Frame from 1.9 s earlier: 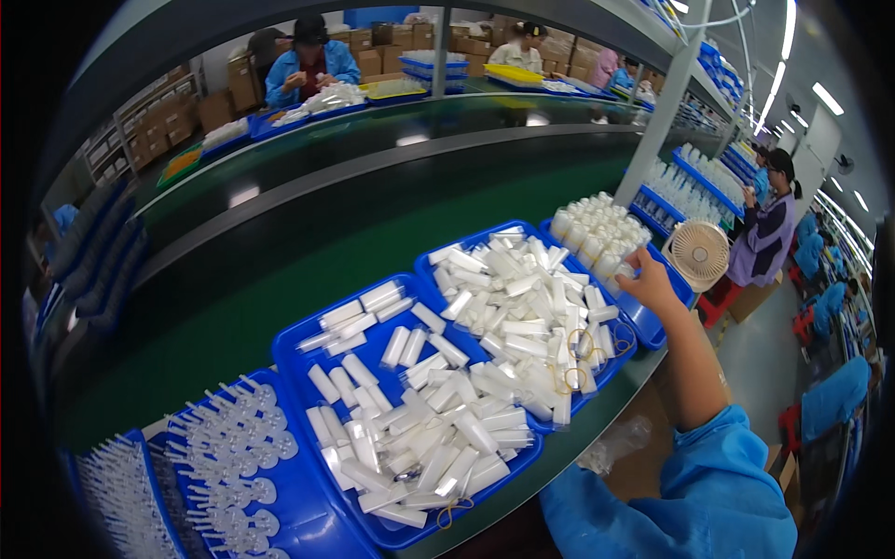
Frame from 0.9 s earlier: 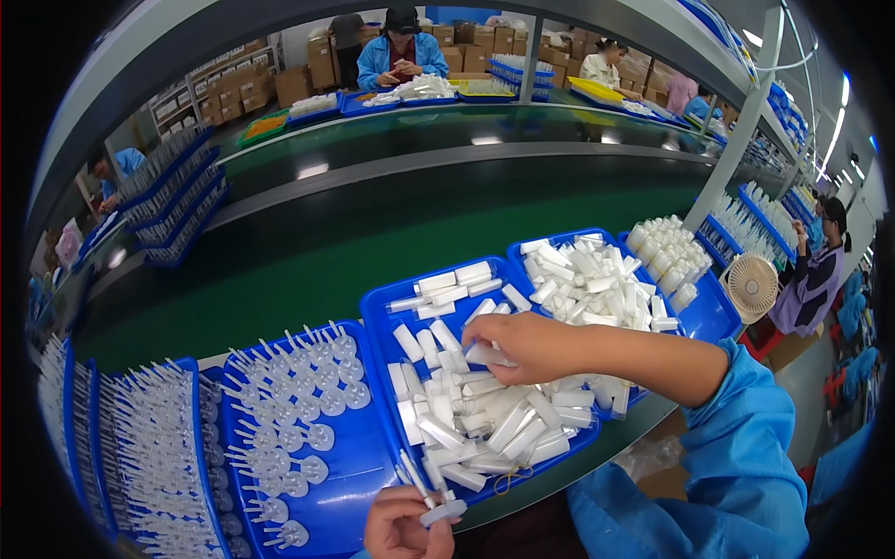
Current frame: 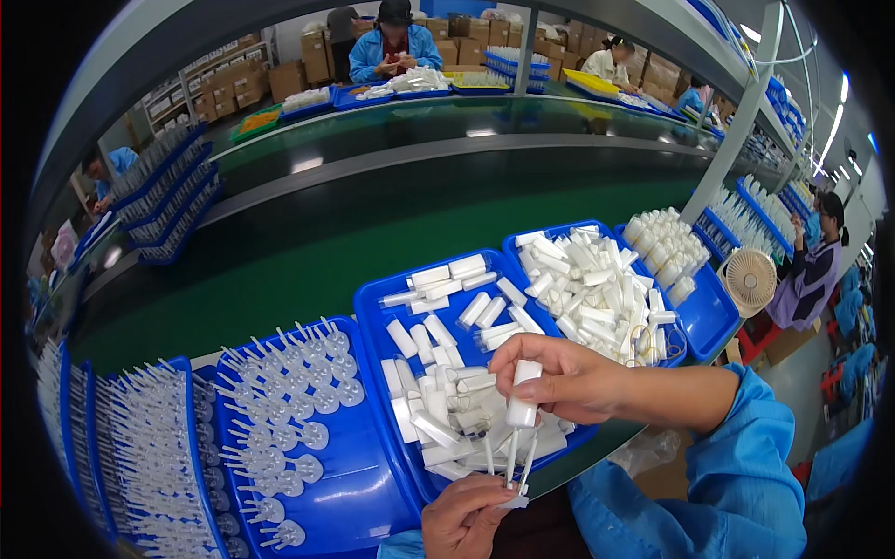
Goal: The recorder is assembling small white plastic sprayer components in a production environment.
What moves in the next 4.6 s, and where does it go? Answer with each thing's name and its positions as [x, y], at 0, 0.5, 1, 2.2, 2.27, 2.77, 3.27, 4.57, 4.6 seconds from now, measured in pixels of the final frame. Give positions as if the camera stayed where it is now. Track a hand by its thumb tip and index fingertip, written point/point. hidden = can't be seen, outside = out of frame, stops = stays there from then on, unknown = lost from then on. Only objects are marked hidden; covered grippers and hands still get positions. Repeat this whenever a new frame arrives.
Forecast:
clear pronged plastic base: [510, 499] [509, 494] [507, 525] [490, 496] [489, 497] [507, 529] [469, 508] [501, 504] [501, 504]
white plastic tube: [523, 394] [523, 413] [519, 483] [502, 454] [506, 455] [532, 508] [480, 463] [521, 465] [521, 465]
white plastic tube: hidden hidden hidden hidden [479, 390] [525, 478] [464, 466] [491, 469] [491, 468]
left hand: [507, 503]/[505, 492] [502, 499]/[503, 491] [501, 519]/[485, 511] [496, 500]/[491, 491] [493, 500]/[488, 491] [517, 530]/[506, 524] [474, 511]/[453, 502] [496, 506]/[503, 504] [497, 508]/[506, 506]
right hand: [520, 392]/[495, 370] [522, 408]/[521, 396] [514, 479]/[506, 473] [498, 421]/[478, 410] [505, 426]/[483, 415] [547, 486]/[504, 479] [451, 403]/[442, 381] [490, 405]/[486, 404] [492, 405]/[488, 404]

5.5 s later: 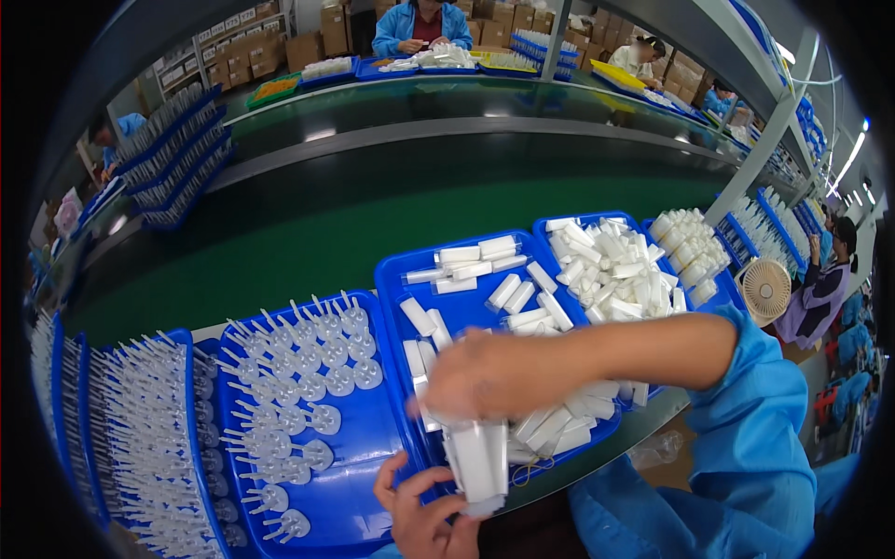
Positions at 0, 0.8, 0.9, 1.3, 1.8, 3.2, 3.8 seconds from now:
clear pronged plastic base: [484, 506] [507, 499] [512, 500] [525, 506] [557, 544] hidden hidden
white plastic tube: [473, 463] [519, 455] [525, 457] [545, 465] hidden hidden hidden
white plastic tube: hidden [479, 394] [493, 402] [523, 429] [568, 507] hidden hidden
left hand: [482, 502]/[459, 501] [515, 502]/[508, 494] [518, 505]/[514, 496] [538, 516]/[534, 506] [570, 538]/[552, 533] outside/[518, 555] [540, 554]/[459, 429]
right hand: [452, 416]/[427, 414] [460, 389]/[424, 369] [475, 396]/[435, 376] [519, 411]/[511, 404] [561, 503]/[552, 497] [536, 501]/[537, 487] outside

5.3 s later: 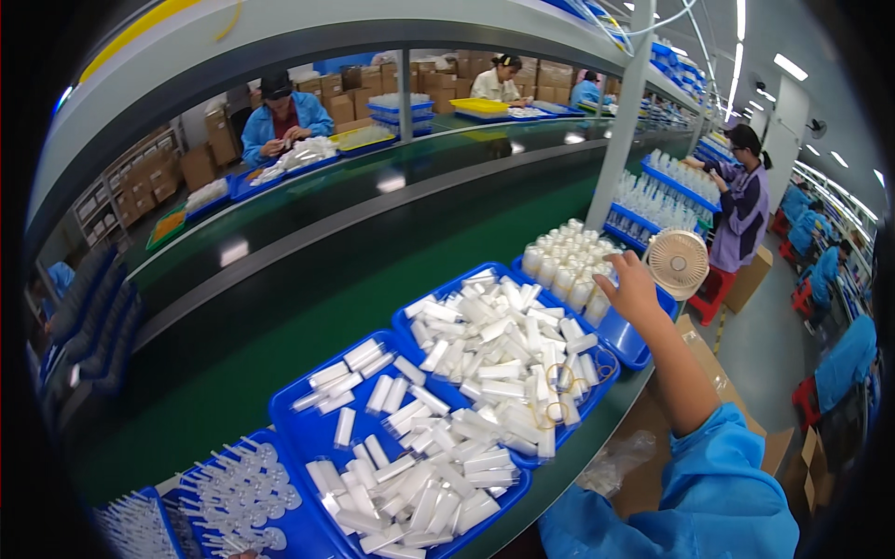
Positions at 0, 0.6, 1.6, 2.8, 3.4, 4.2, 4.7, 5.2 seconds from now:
white plastic tube: hidden [441, 355] [449, 478] [394, 553] [407, 541] [393, 545] hidden hidden
white plastic tube: hidden hidden [288, 416] [305, 401] [363, 502] outside outside outside
white plastic tube: hidden hidden hidden hidden [290, 412] [290, 412] [320, 427] [360, 506]
left hand: outside/[255, 555] outside outside outside outside outside outside outside
right hand: [600, 278]/[609, 266] [452, 358]/[438, 352] [437, 473]/[421, 462] [349, 417]/[313, 410] [365, 493]/[351, 485] [315, 464]/[306, 453] [325, 452]/[309, 428] [332, 497]/[344, 496]

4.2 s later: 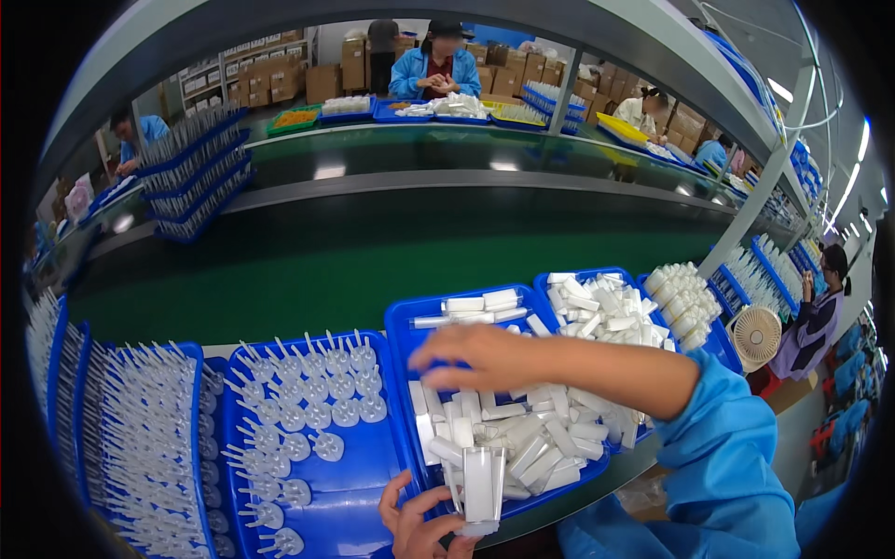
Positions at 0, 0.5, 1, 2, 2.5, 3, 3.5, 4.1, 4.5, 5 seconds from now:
clear pronged plastic base: [478, 527] [484, 526] [500, 519] [489, 529] [512, 525] [522, 537] [542, 546] [534, 546] [519, 532] [503, 517]
white plastic tube: [477, 484] [492, 491] [520, 492] hidden hidden hidden hidden hidden hidden hidden
white plastic tube: [431, 321] [439, 351] [489, 432] [502, 486] [531, 485] [560, 495] [589, 501] hidden hidden hidden
white plastic tube: hidden hidden [482, 351] [472, 355] [497, 423] [536, 446] [579, 474] [585, 512] hidden hidden
left hand: [472, 525]/[459, 520] [480, 534]/[478, 526] [504, 527]/[500, 520] [497, 526]/[480, 522] [526, 530]/[515, 515] [539, 539]/[535, 530] [556, 548]/[566, 541] [588, 558]/[544, 485] outside/[569, 527] [565, 533]/[559, 523]
right hand: [435, 382]/[422, 370] [433, 376]/[423, 348] [462, 417]/[464, 420] [481, 360]/[469, 349] [487, 409]/[450, 384] [532, 436]/[513, 435] [569, 455]/[561, 456] [592, 537]/[567, 528] [624, 435]/[633, 408] [651, 379]/[653, 379]

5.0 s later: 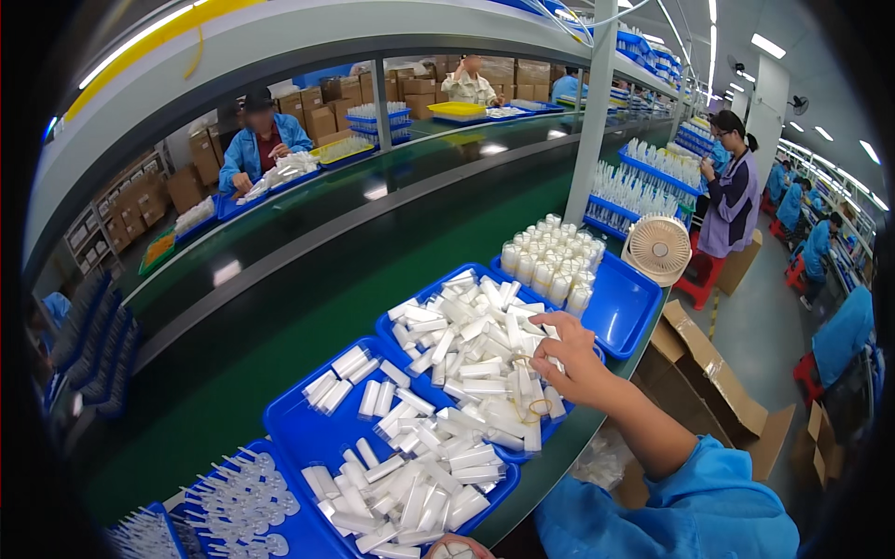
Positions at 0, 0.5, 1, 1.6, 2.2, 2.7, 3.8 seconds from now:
clear pronged plastic base: [452, 552] hidden hidden [526, 393] [581, 306] [581, 306] hidden
left hand: outside/[485, 552] outside outside/[339, 539] outside outside outside outside
right hand: [537, 369]/[540, 368] [462, 526]/[467, 555] outside/[420, 551] [556, 412]/[554, 381] [608, 272]/[616, 268] [577, 270]/[584, 255] [369, 475]/[347, 450]

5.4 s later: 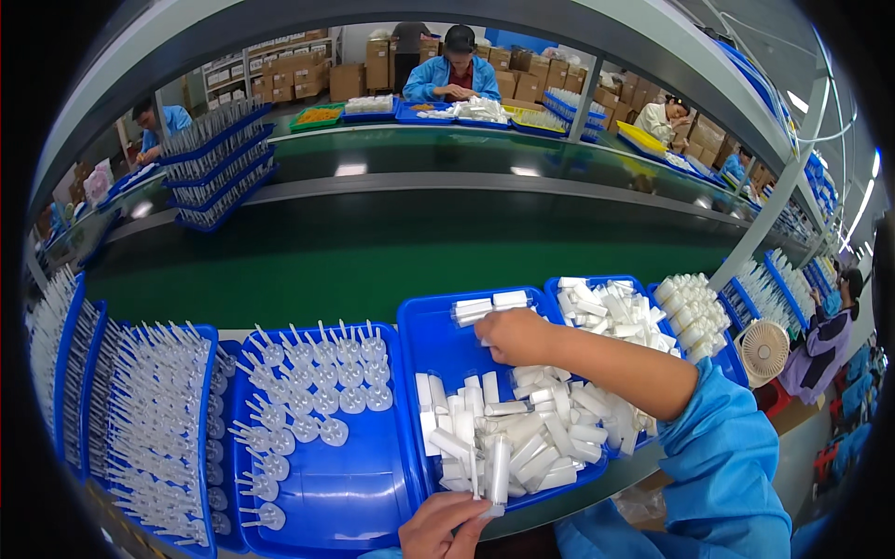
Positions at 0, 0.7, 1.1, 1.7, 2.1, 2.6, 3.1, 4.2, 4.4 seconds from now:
clear pronged plastic base: [488, 510] [501, 507] [503, 520] [474, 519] [488, 517] [495, 516] [500, 523] [503, 520] [513, 522]
white plastic tube: [499, 471] [517, 471] [524, 489] [494, 478] hidden hidden hidden hidden hidden
white plastic tube: [485, 335] [504, 418] [515, 446] [482, 478] [497, 479] [508, 481] [518, 487] hidden hidden
white plastic tube: hidden [473, 318] [473, 318] [470, 315] [477, 374] [491, 423] [504, 449] [510, 483] [527, 486]
white plastic tube: hidden hidden hidden hidden hidden [470, 341] [470, 341] [488, 411] [507, 425]
left hand: [480, 517]/[483, 505] [494, 509]/[498, 501] [498, 529]/[509, 524] [475, 517]/[466, 508] [484, 519]/[484, 512] [493, 520]/[496, 512] [493, 525]/[499, 521] [491, 520]/[492, 513] [502, 523]/[507, 516]
right hand: [495, 342]/[481, 334] [498, 393]/[476, 390] [511, 429]/[504, 429] [480, 321]/[468, 302] [467, 379]/[453, 349] [489, 418]/[472, 406] [498, 424]/[498, 432] [475, 397]/[452, 360] [492, 412]/[464, 396]

